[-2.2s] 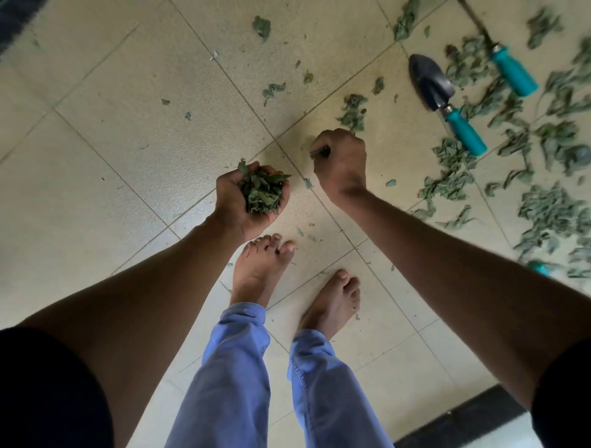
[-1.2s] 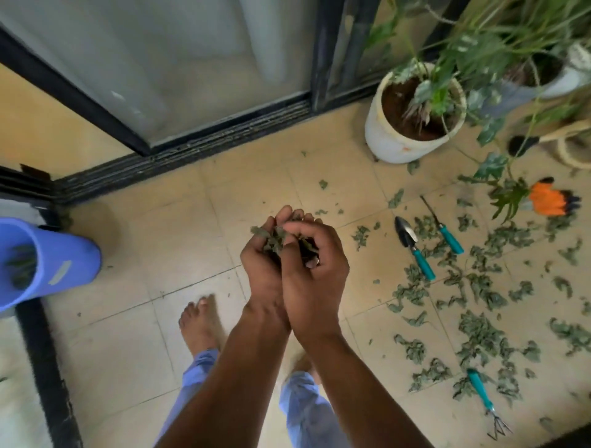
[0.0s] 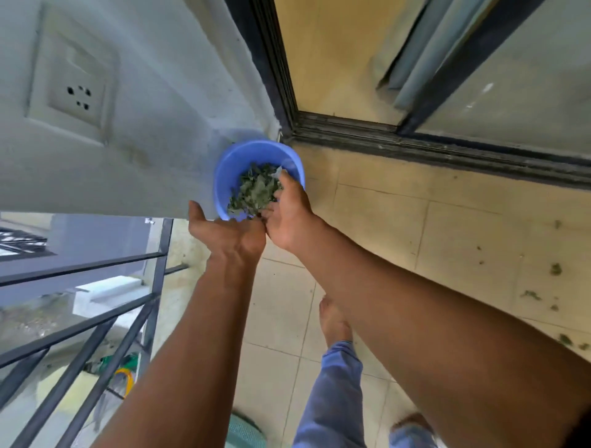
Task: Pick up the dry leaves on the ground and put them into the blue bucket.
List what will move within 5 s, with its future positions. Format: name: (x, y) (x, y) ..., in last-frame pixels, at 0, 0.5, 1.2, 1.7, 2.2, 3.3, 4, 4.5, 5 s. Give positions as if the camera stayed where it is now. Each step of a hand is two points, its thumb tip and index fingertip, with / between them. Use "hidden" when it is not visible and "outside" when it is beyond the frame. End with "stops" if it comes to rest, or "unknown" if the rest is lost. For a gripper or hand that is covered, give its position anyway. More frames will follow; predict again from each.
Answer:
bunch of dry green leaves: (558, 346) (558, 346) (558, 346) (558, 346) (558, 346) (532, 343) (508, 329) (533, 335) (518, 324)
left hand: (206, 190)/(245, 185) (217, 191)/(230, 194) (446, 318)/(456, 316) outside (569, 362)/(575, 366) (567, 341)/(585, 357) (540, 327)/(551, 343) (567, 338)/(581, 351) (550, 325)/(563, 339)
right hand: (273, 171)/(259, 181) (302, 170)/(286, 184) (483, 330)/(474, 332) outside (577, 382)/(578, 369) outside (567, 360)/(567, 353) outside (546, 352)/(563, 338)

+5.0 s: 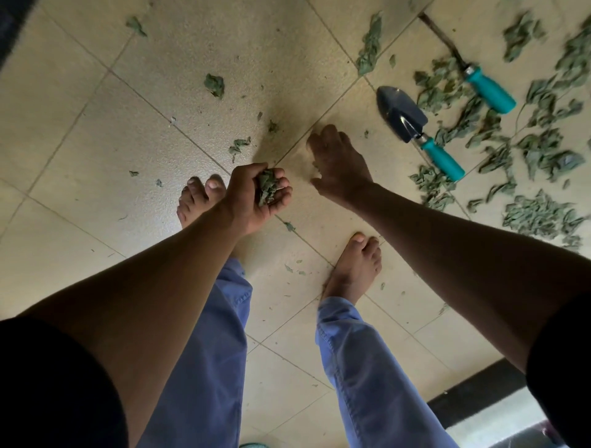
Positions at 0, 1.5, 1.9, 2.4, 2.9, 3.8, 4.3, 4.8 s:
bunch of dry green leaves: (268, 187) (194, 187) (192, 188) (182, 169) (162, 171) (142, 167) (164, 178) (236, 186)
single dry green leaf: (214, 86) (214, 86) (214, 86) (214, 86) (181, 87) hidden hidden hidden
left hand: (267, 168)/(281, 178) (180, 171)/(184, 176) (172, 173)/(178, 176) (154, 156)/(160, 156) (127, 156)/(133, 157) (105, 151)/(106, 152) (131, 163)/(137, 166) (226, 155)/(244, 161)
right hand: (318, 181)/(315, 144) (229, 156)/(224, 143) (226, 158)/(221, 153) (166, 130)/(157, 120) (198, 106)/(190, 102) (158, 103)/(152, 77) (187, 127)/(180, 132) (241, 216)/(222, 208)

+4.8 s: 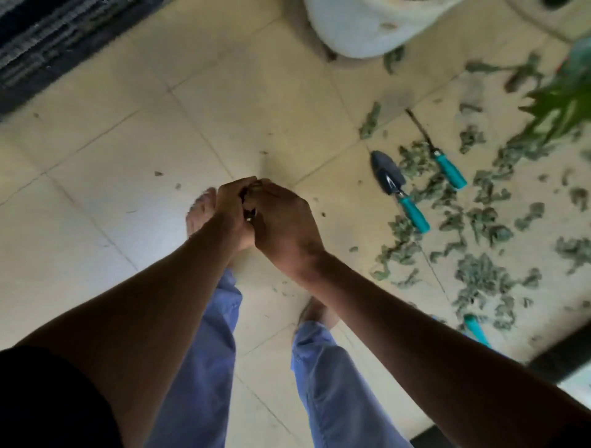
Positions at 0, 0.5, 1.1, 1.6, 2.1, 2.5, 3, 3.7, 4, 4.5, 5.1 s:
bunch of dry green leaves: (248, 201) (327, 250) (352, 260) (389, 266) (396, 259) (370, 247) (377, 252) (383, 259) (380, 263) (381, 263) (371, 253)
small clump of dry leaves: (397, 254) (397, 254) (389, 267) (395, 267) hidden hidden hidden hidden hidden hidden hidden
small clump of dry leaves: (404, 229) (404, 229) (404, 229) (404, 229) (404, 229) (395, 232) (394, 253) hidden hidden hidden hidden
dry leaf with thin stem: hidden (421, 281) (421, 281) (421, 281) (421, 281) (421, 281) (421, 281) (421, 281) (411, 281) (396, 278) hidden
left hand: (256, 171)/(267, 180) (333, 237)/(341, 246) (359, 248)/(371, 259) (389, 255)/(412, 270) (394, 247)/(417, 261) (371, 236)/(386, 246) (379, 242)/(399, 255) (388, 249)/(397, 257) (385, 254)/(393, 260) (388, 256)/(399, 265) (378, 246)/(385, 254)
right hand: (263, 217)/(248, 209) (386, 293)/(387, 253) (398, 272)/(396, 273) (405, 278)/(410, 271) (423, 280)/(421, 267) (404, 251)/(405, 236) (409, 261)/(405, 254) (410, 292)/(418, 276) (408, 291)/(415, 278) (394, 283)/(395, 280) (396, 277)/(402, 261)

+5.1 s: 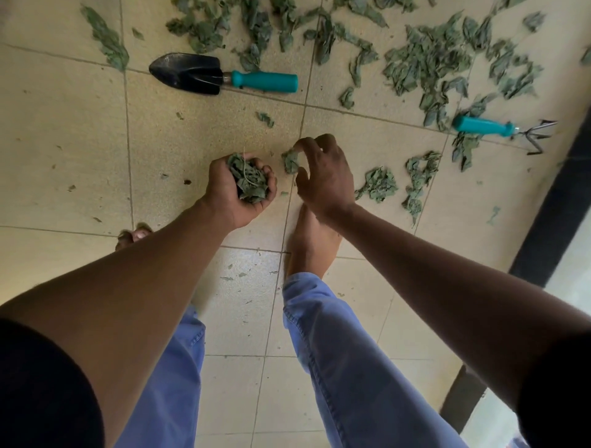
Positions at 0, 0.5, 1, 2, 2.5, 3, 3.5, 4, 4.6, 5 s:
bunch of dry green leaves: (248, 178) (244, 186) (279, 169) (325, 192) (345, 176) (364, 183) (364, 195) (365, 195) (371, 183) (373, 187)
round clump of dry leaves: (379, 184) (379, 184) (379, 184) (367, 185) (361, 176) hidden hidden hidden hidden hidden
elongated clump of dry leaves: (419, 181) (419, 181) (419, 181) (419, 181) (419, 181) (419, 181) (402, 196) (409, 198) hidden hidden
left hand: (252, 161)/(258, 165) (247, 168)/(259, 168) (292, 154)/(300, 166) (332, 173)/(347, 182) (357, 160)/(372, 173) (373, 161)/(383, 174) (374, 174)/(383, 187) (371, 175)/(387, 183) (391, 166)/(397, 184) (399, 166)/(402, 182)
right hand: (309, 170)/(300, 147) (275, 164)/(276, 162) (297, 202)/(293, 190) (379, 203)/(379, 190) (360, 199)/(358, 185) (407, 218)/(436, 176) (416, 209)/(415, 188) (407, 206)/(407, 189) (368, 206)/(371, 197) (389, 199)/(402, 176)

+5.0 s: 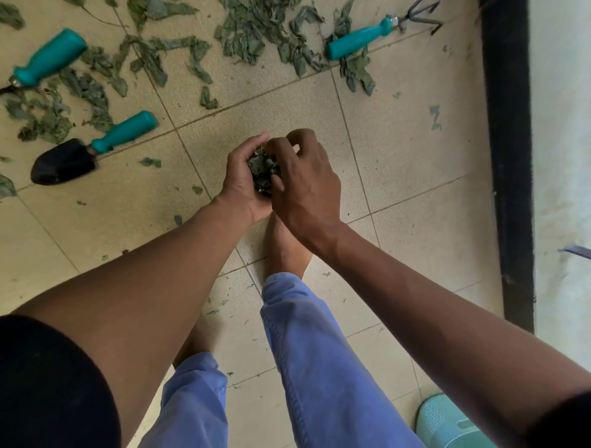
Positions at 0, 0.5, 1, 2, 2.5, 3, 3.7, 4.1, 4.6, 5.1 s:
bunch of dry green leaves: (262, 171) (232, 191) (203, 205) (109, 277) (107, 269) (106, 265) (103, 278) (103, 279) (113, 279) (114, 282)
left hand: (271, 138)/(289, 149) (236, 159)/(238, 174) (204, 170)/(208, 185) (106, 239)/(105, 260) (98, 234)/(98, 253) (98, 230)/(101, 247) (97, 240)/(98, 261) (98, 243)/(99, 263) (109, 244)/(110, 264) (109, 247)/(110, 266)
right hand: (278, 175)/(276, 147) (297, 188)/(299, 161) (282, 178)/(276, 174) (201, 214)/(197, 199) (203, 200)/(205, 201) (206, 199)/(206, 190) (208, 210)/(211, 208) (204, 224)/(206, 185) (208, 219)/(204, 199) (208, 215)/(209, 213)

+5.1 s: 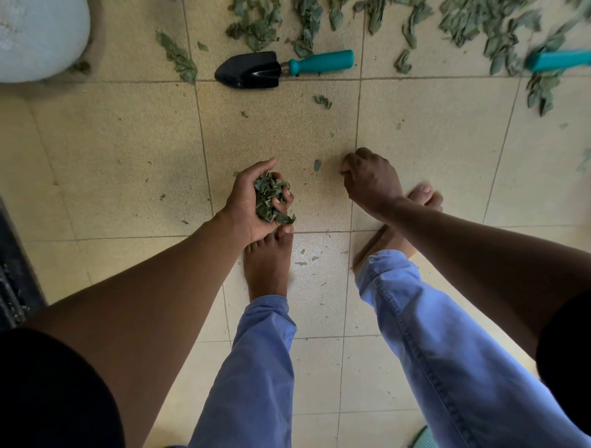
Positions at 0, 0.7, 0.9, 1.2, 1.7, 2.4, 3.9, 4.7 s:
bunch of dry green leaves: (272, 198) (259, 196) (257, 196) (257, 199) (271, 198) (434, 96) (571, 113) (576, 137)
left hand: (279, 163)/(278, 181) (266, 160)/(266, 179) (264, 161)/(264, 179) (263, 164)/(262, 182) (273, 160)/(278, 179) (451, 56)/(454, 98) (581, 85)/outside (590, 112)/outside
right hand: (350, 172)/(348, 170) (324, 166)/(323, 167) (319, 162)/(318, 154) (323, 166)/(315, 159) (307, 175)/(306, 168) (466, 173)/(455, 141) outside outside

